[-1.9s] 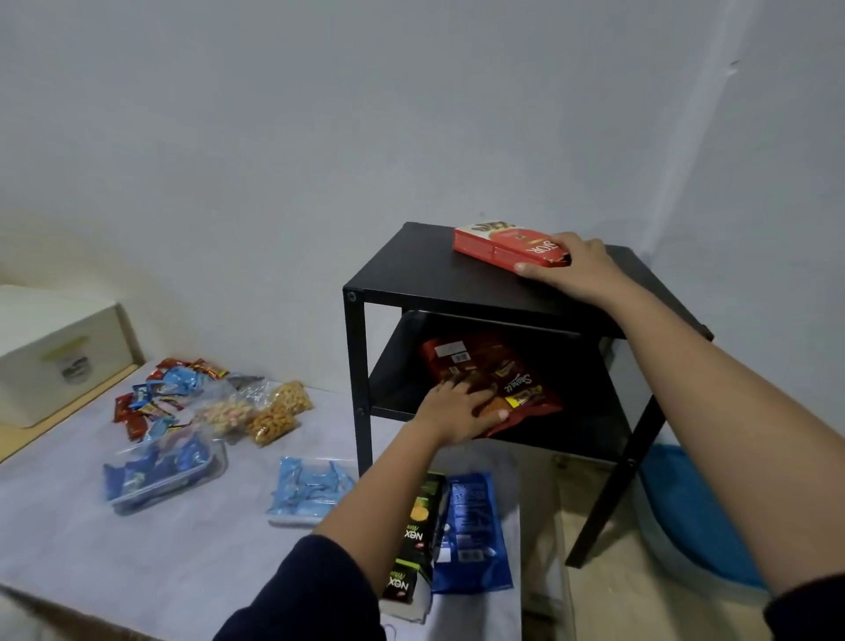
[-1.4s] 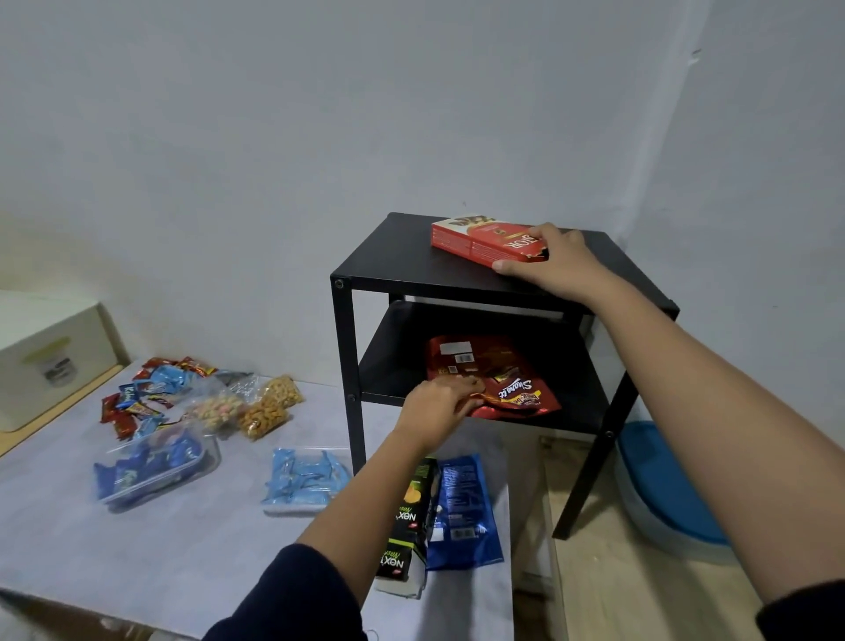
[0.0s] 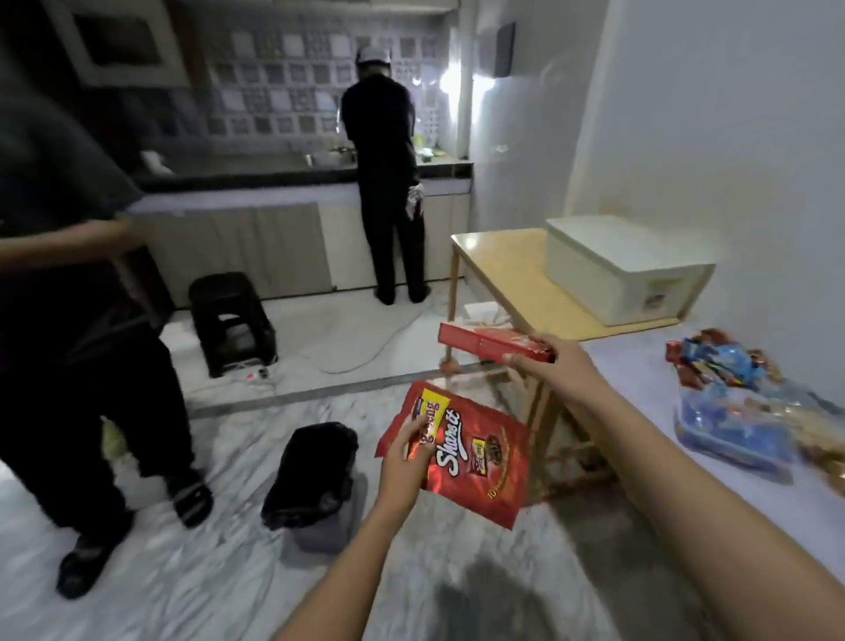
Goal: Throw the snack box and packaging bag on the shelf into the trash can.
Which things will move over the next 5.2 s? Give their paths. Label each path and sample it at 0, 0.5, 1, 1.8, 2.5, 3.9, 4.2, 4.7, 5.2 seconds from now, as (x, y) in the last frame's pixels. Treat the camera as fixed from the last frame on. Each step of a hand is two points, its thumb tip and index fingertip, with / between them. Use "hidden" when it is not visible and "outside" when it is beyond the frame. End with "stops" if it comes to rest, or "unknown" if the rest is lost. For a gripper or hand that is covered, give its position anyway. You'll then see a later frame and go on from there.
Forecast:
red snack box: (495, 342) (373, 378) (334, 426) hidden hidden hidden hidden hidden hidden
red Share It snack bag: (458, 449) (359, 445) (314, 471) (317, 482) (319, 490) stops
left hand: (439, 442)/(435, 416) (341, 449)/(336, 429) (305, 467)/(293, 460) (311, 466)/(302, 468) (329, 307)/(323, 302) outside outside outside outside
right hand: (503, 358)/(522, 337) (382, 382)/(390, 372) (335, 432)/(344, 419) (330, 451)/(327, 441) (366, 310)/(365, 304) outside outside outside outside

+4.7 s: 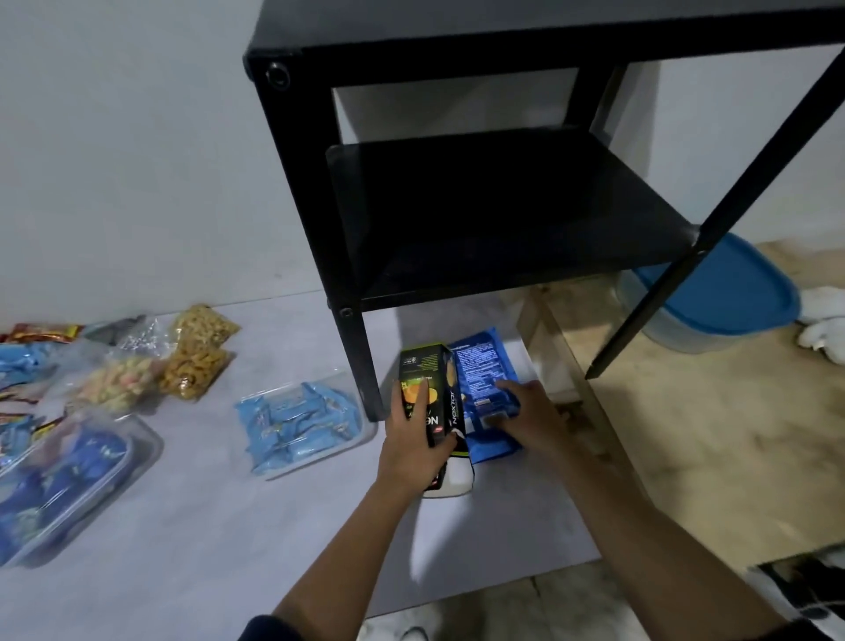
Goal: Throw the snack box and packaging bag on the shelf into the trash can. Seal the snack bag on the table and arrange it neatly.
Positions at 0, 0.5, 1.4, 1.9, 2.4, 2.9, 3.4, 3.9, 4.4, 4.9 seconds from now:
black and green snack box: (432, 410) (448, 423) outside hidden hidden outside outside hidden hidden hidden
blue Kalpa snack bag: (486, 393) (517, 409) outside hidden outside outside outside hidden hidden hidden
left hand: (454, 432)/(423, 376) (474, 441)/(438, 381) outside unknown
right hand: (485, 419)/(495, 381) (532, 439)/(531, 384) outside unknown

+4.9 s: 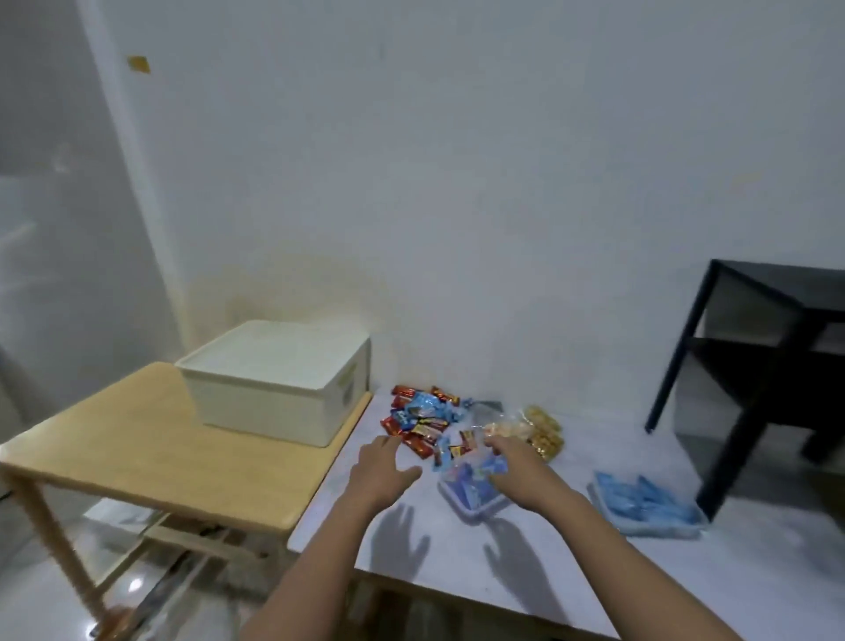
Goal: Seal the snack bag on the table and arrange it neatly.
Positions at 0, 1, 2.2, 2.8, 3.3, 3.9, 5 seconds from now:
clear pouch of pastel snacks: (506, 430) (475, 421) (530, 353) (533, 346) (523, 342) (523, 349) (535, 379)
left hand: (423, 465)/(403, 434) (464, 409)/(456, 409) (520, 324)/(523, 324) (525, 311)/(530, 314) (523, 308)/(528, 310) (525, 315)/(529, 317) (536, 339)/(540, 343)
right hand: (492, 474)/(482, 440) (470, 421)/(474, 411) (559, 335)/(556, 333) (562, 327)/(562, 328) (546, 323)/(547, 324) (540, 326)/(540, 327) (542, 342)/(547, 348)

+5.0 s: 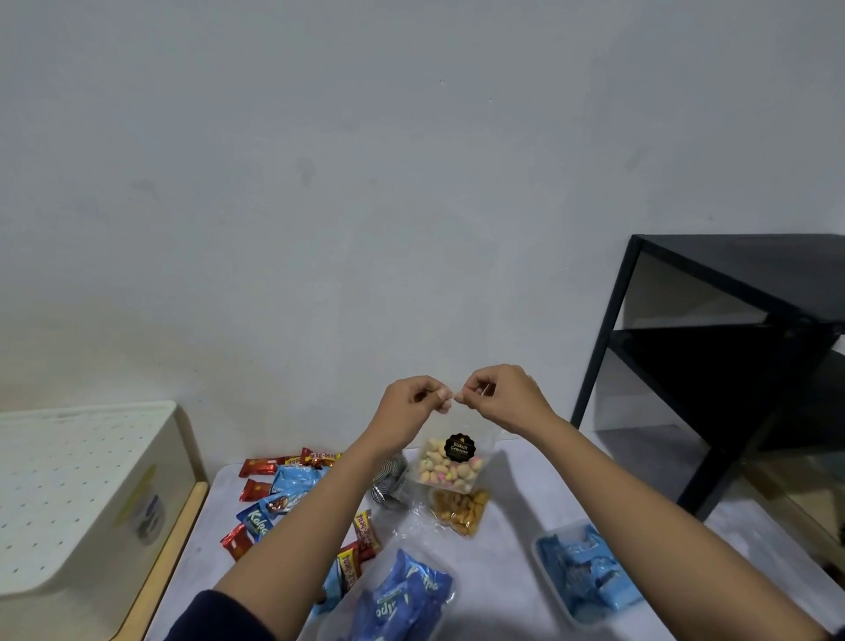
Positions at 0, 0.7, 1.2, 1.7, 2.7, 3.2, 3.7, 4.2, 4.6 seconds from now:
clear pouch of pastel snacks: (453, 451) (479, 489) (492, 501) (484, 481) (479, 489) (502, 522) (504, 525) (486, 537) (479, 538)
left hand: (445, 390)/(453, 397) (476, 440)/(482, 443) (487, 451)/(490, 455) (471, 441)/(475, 440) (468, 440)/(471, 443) (504, 470)/(505, 471) (494, 482)/(497, 482) (485, 494)/(489, 497) (476, 491)/(480, 494)
right hand: (455, 394)/(464, 404) (499, 454)/(500, 449) (514, 467)/(517, 471) (529, 453)/(530, 452) (518, 461)/(522, 463) (522, 478)/(522, 484) (523, 493)/(513, 500) (500, 505)/(498, 508) (480, 498)/(489, 505)

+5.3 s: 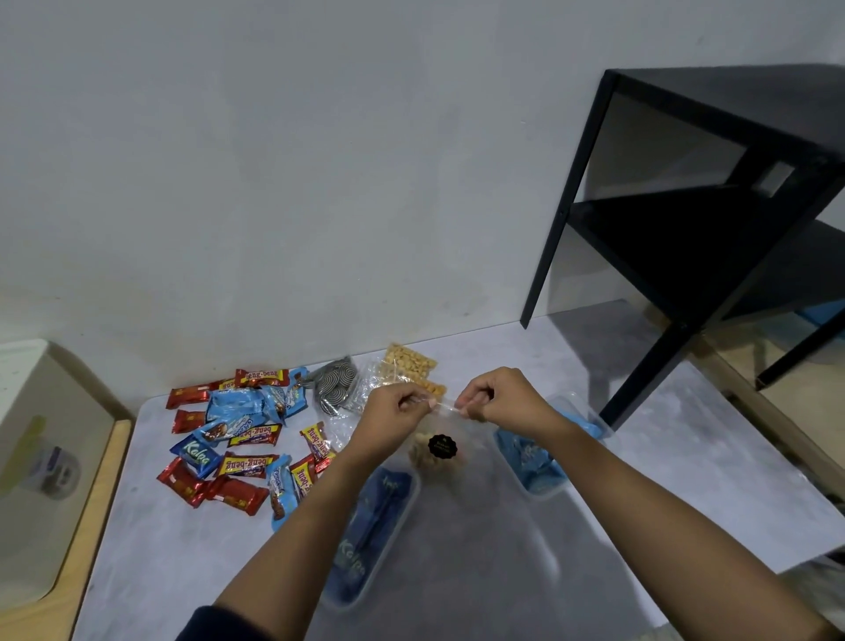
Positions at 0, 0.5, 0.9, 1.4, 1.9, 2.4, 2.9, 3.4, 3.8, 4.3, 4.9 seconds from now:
clear pouch of pastel snacks: (440, 444) (452, 444) (452, 444) (450, 449) (442, 446) (443, 448) (452, 446) (456, 424) (466, 372) (468, 335) (465, 327)
left hand: (434, 400)/(435, 394) (451, 407)/(448, 423) (443, 417)/(450, 419) (440, 414)/(445, 421) (443, 409)/(448, 415) (440, 419)/(446, 421) (441, 414)/(446, 418) (448, 388)/(449, 387) (456, 362)/(436, 313) (456, 326)/(444, 287) (390, 374)/(378, 348)
right hand: (466, 412)/(460, 407) (467, 418)/(459, 412) (451, 416)/(454, 417) (455, 423)/(451, 430) (447, 421)/(450, 431) (444, 427)/(450, 435) (467, 423)/(459, 435) (470, 408)/(471, 403) (488, 330)/(487, 322) (482, 289)/(487, 285) (451, 346)/(452, 324)

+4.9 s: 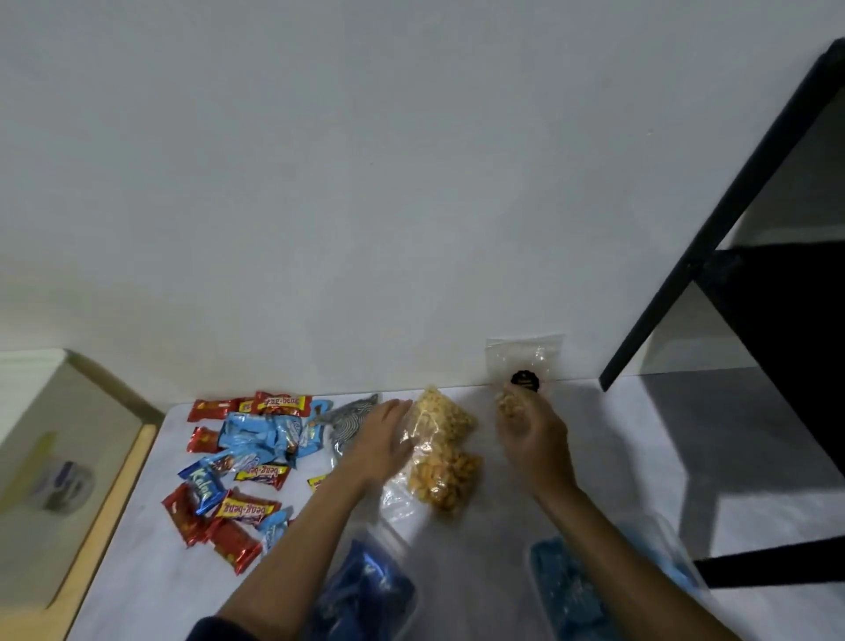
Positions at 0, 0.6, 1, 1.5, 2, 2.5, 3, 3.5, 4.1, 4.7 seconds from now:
clear pouch of orange snacks: (440, 480) (415, 488) (412, 474) (438, 510) (460, 532) (464, 533) (452, 556) (448, 566) (447, 587) (448, 569)
left hand: (418, 434)/(411, 395) (380, 457)/(390, 444) (392, 427)/(404, 428) (419, 452)/(423, 450) (438, 481)/(440, 477) (438, 470)/(445, 469) (429, 472)/(434, 484) (443, 485)/(439, 492) (438, 493)/(430, 513) (440, 492)/(443, 491)
right hand: (498, 417)/(504, 386) (404, 525)/(394, 477) (439, 486)/(427, 455) (477, 495)/(478, 471) (512, 498)/(515, 495) (521, 499)/(519, 502) (505, 515)/(502, 519) (481, 519)/(487, 523) (473, 516)/(465, 521) (457, 508)/(456, 507)

